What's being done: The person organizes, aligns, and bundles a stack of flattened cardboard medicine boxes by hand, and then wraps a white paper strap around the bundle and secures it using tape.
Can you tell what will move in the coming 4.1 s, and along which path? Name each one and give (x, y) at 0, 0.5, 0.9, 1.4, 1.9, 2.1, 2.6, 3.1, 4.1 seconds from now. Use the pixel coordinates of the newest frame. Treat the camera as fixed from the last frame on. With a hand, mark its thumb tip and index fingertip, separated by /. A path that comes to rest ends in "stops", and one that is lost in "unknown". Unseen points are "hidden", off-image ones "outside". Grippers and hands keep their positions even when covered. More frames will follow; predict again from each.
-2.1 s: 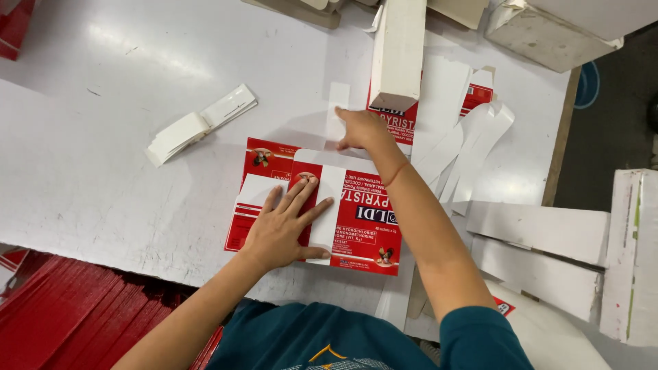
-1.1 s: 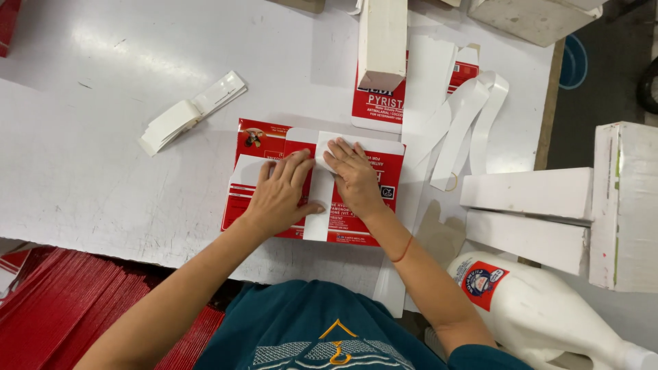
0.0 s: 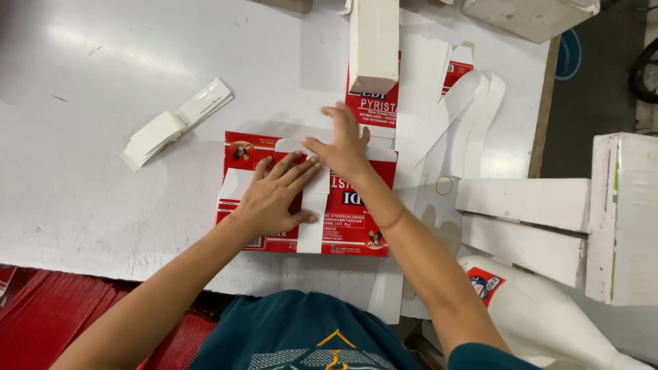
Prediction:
bundle of white tape strips: (179, 123) (179, 123) (179, 123) (179, 123) (230, 75) (292, 44) (404, 33) (401, 39) (388, 40)
left hand: (315, 222)/(316, 164) (309, 189)/(315, 180) (310, 204)/(313, 191) (320, 221)/(316, 182) (322, 226)/(321, 183) (322, 227)/(319, 183) stops
right hand: (301, 152)/(324, 121) (308, 213)/(358, 164) (307, 210)/(357, 163) (268, 120)/(268, 92) (257, 104)/(263, 76) (298, 68)/(316, 42) (382, 54)/(409, 55) (399, 110)/(412, 63) (386, 69)/(390, 64)

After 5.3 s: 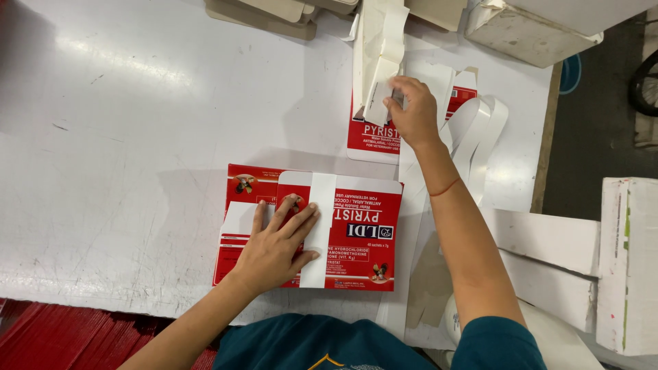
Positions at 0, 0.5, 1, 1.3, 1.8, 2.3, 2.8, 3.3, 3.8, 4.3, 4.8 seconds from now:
stack of flattened red medicine boxes: (309, 229) (310, 228) (310, 225) (307, 226) (309, 236) (307, 237) (308, 232) (319, 296) (305, 289) (333, 281) (268, 238)
white paper strap: (319, 230) (319, 229) (319, 226) (318, 228) (319, 238) (316, 239) (319, 233) (333, 296) (318, 291) (347, 281) (279, 243)
bundle of white tape strips: (387, 66) (384, 80) stops
left hand: (319, 256)/(316, 215) (319, 253)/(316, 213) (319, 254)/(317, 212) (317, 254)/(315, 214) (317, 262)/(312, 210) (316, 270)/(320, 217) (252, 192)/(219, 172) (254, 342)/(201, 257) (237, 348)/(188, 260) (234, 288)/(219, 228) (168, 318)/(181, 256)
right hand: (385, 101)/(394, 81) (420, 41)/(422, 40) unknown

